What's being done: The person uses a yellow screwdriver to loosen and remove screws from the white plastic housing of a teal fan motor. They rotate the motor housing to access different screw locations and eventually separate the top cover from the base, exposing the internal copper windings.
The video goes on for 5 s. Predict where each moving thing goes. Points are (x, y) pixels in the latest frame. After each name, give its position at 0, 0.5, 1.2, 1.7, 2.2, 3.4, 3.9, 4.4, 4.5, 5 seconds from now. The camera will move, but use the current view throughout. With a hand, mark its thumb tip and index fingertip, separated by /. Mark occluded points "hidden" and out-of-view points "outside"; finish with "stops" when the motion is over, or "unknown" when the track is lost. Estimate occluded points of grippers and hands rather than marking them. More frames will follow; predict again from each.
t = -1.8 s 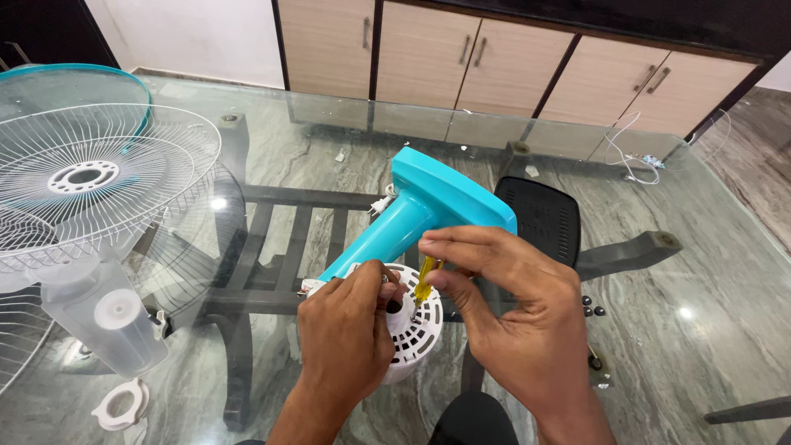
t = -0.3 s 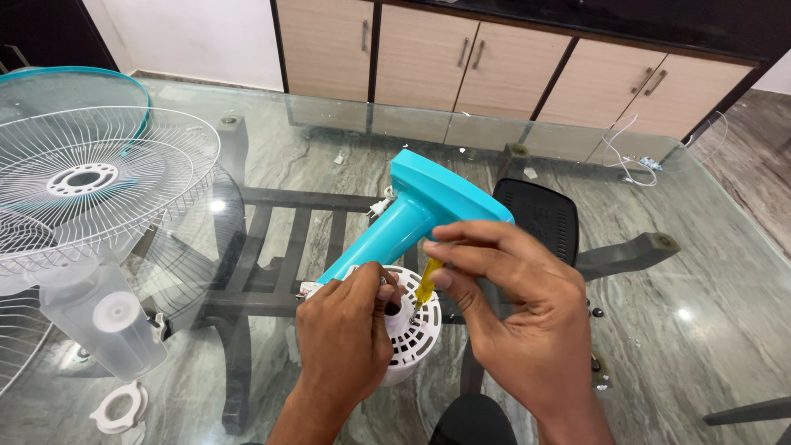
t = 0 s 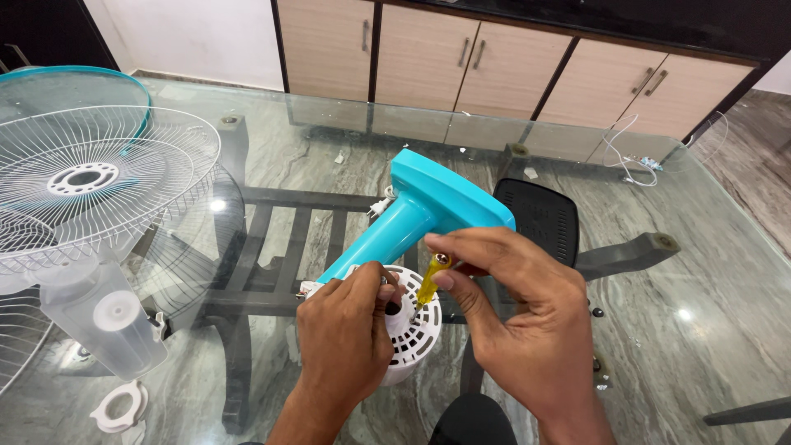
yellow screwdriver: (430, 281) (426, 288) (434, 279) (435, 281) (432, 280) (475, 295) hidden hidden hidden hidden
left hand: (387, 294)/(383, 294) (386, 294)/(385, 293) (388, 292)/(385, 296) (387, 293)/(385, 293) (386, 293)/(387, 294) (387, 291)/(387, 294) (393, 283)/(392, 289) (395, 281)/(395, 288) (398, 280)/(395, 287) (402, 279)/(392, 286)
right hand: (436, 276)/(435, 242) (433, 279)/(430, 258) (423, 281)/(436, 246) (424, 283)/(433, 252) (426, 283)/(428, 247) (423, 298)/(431, 282) (415, 321)/(426, 313) (407, 318)/(424, 306) (413, 316)/(420, 305) (414, 307)/(419, 302)

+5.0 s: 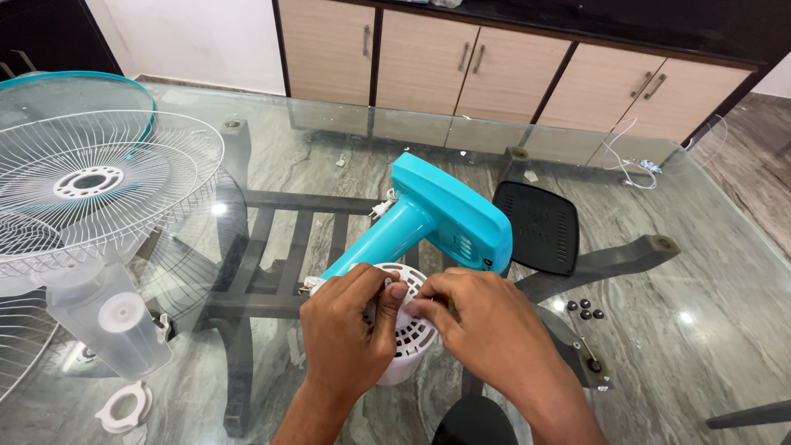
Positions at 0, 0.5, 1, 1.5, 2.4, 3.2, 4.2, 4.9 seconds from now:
yellow screwdriver: hidden hidden hidden hidden hidden (662, 301) (626, 414) (603, 403)
small metal screw: (407, 309) (407, 313) (414, 312) hidden hidden hidden hidden (571, 378)
left hand: (402, 280)/(392, 287) (403, 280)/(391, 290) (401, 279)/(392, 287) (401, 280)/(391, 289) (399, 281)/(391, 288) (403, 280)/(399, 290) (389, 274)/(388, 292) (373, 270)/(388, 285)
right hand: (414, 308)/(419, 303) (415, 323)/(419, 307) (417, 303)/(420, 299) (415, 320)/(412, 310) (417, 333)/(422, 314) (611, 286)/(597, 269) (598, 393)/(596, 385) (573, 388)/(577, 373)

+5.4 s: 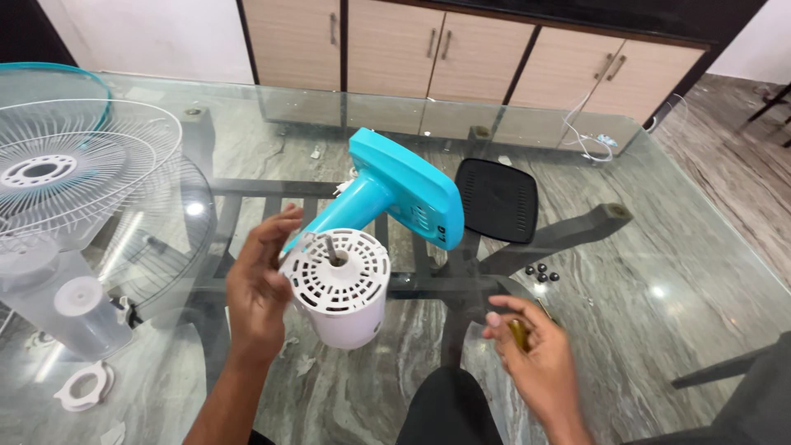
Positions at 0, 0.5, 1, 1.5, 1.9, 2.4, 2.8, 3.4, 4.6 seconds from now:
yellow screwdriver: (519, 334) (424, 267) (418, 273) (430, 283) (431, 283) (436, 280) (393, 220) (330, 223) hidden
left hand: (276, 277)/(296, 223) (357, 334)/(290, 228) (360, 327)/(281, 231) (365, 337)/(301, 249) (370, 331)/(311, 246) (368, 330)/(311, 243) (373, 341)/(324, 245) (365, 343)/(320, 240) (346, 321)/(321, 247)
right hand: (490, 318)/(490, 300) (401, 251)/(383, 251) (383, 263)/(381, 255) (395, 271)/(393, 264) (400, 272)/(396, 264) (402, 268)/(398, 268) (357, 234)/(343, 220) (337, 285)/(313, 249) (311, 226)/(306, 235)

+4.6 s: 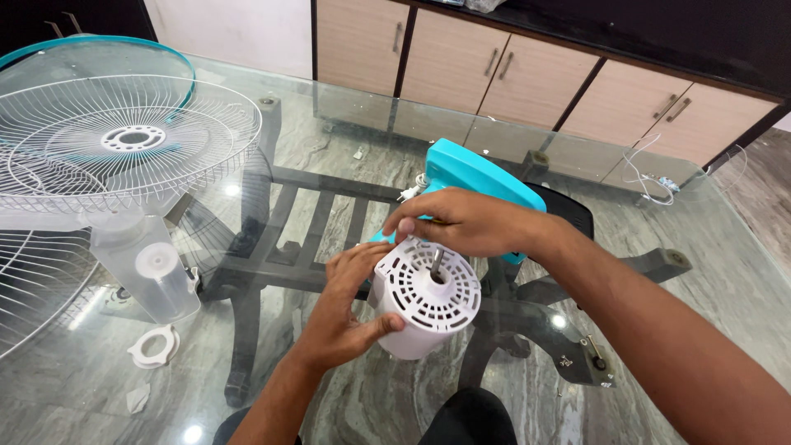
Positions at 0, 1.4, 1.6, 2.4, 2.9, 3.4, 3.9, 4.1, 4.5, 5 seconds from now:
yellow screwdriver: hidden hidden hidden (519, 333) (512, 332) (510, 334) (510, 361) (500, 326) (485, 294) hidden
white fan motor housing: (424, 294) (452, 281) (451, 286) (450, 291) (450, 293) (446, 294) (449, 291) (450, 282) (456, 279) (452, 272)
left hand: (414, 329)/(396, 252) (441, 329)/(427, 316) (433, 334)/(423, 320) (426, 344)/(423, 328) (424, 348)/(422, 336) (422, 346)/(417, 332) (429, 343)/(418, 328) (441, 339)/(422, 320) (441, 328)/(403, 267) (454, 332)/(420, 281)
right hand: (398, 231)/(386, 238) (486, 309)/(475, 291) (478, 317)/(473, 299) (483, 325)/(504, 282) (482, 324)/(504, 279) (477, 329)/(498, 282) (445, 358)/(468, 315) (424, 367)/(446, 303) (428, 319)/(452, 282) (447, 310)/(457, 294)

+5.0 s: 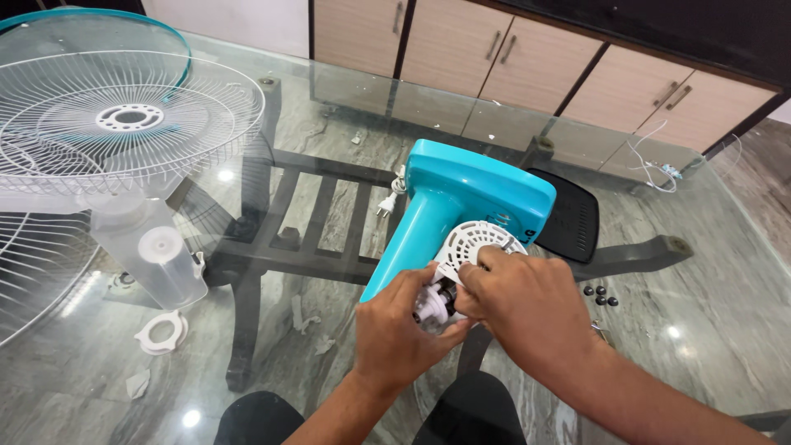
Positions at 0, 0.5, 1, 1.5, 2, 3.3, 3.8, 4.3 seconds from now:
yellow screwdriver: hidden hidden hidden hidden (564, 222) hidden hidden (475, 207)
white fan motor housing: (467, 260) (473, 261) (470, 274) (474, 294) (459, 298) (483, 293) (490, 295) (485, 276)
right hand: (462, 297)/(472, 282) (450, 300)/(465, 273) (478, 279)/(464, 241) (475, 270)/(430, 263) (514, 339)/(435, 270) (506, 329)/(441, 271) (500, 328)/(451, 266) (453, 266)/(438, 221)

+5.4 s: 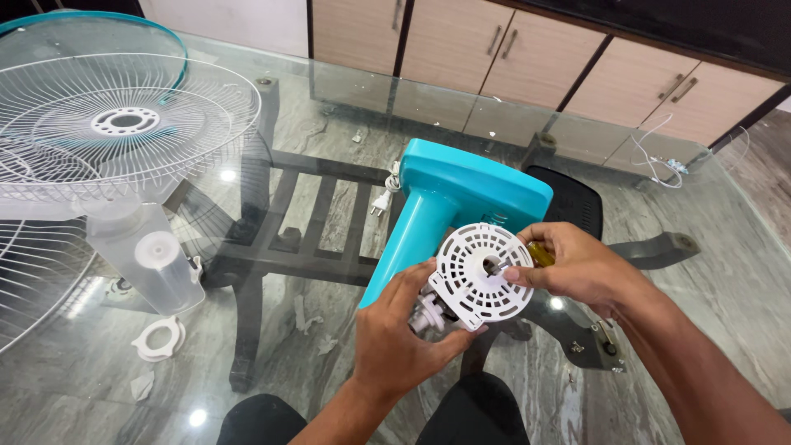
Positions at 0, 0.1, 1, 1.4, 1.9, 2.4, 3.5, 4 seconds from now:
yellow screwdriver: (540, 256) (540, 254) (527, 216) (507, 239) (494, 240) (526, 233) (537, 254) (549, 251)
white fan motor housing: (477, 277) (479, 276) (488, 284) (500, 308) (498, 307) (486, 298) (494, 304) (488, 297)
left hand: (477, 328)/(436, 262) (475, 326)/(435, 261) (476, 334)/(441, 268) (486, 360)/(455, 261) (479, 359)/(460, 267) (481, 353)/(452, 262) (485, 362)/(454, 276) (510, 371)/(445, 270)
right hand: (501, 276)/(505, 258) (501, 277)/(505, 257) (502, 232)/(491, 223) (490, 297)/(491, 261) (476, 294)/(484, 261) (490, 269)/(496, 252) (502, 302)/(514, 275) (504, 281)/(506, 248)

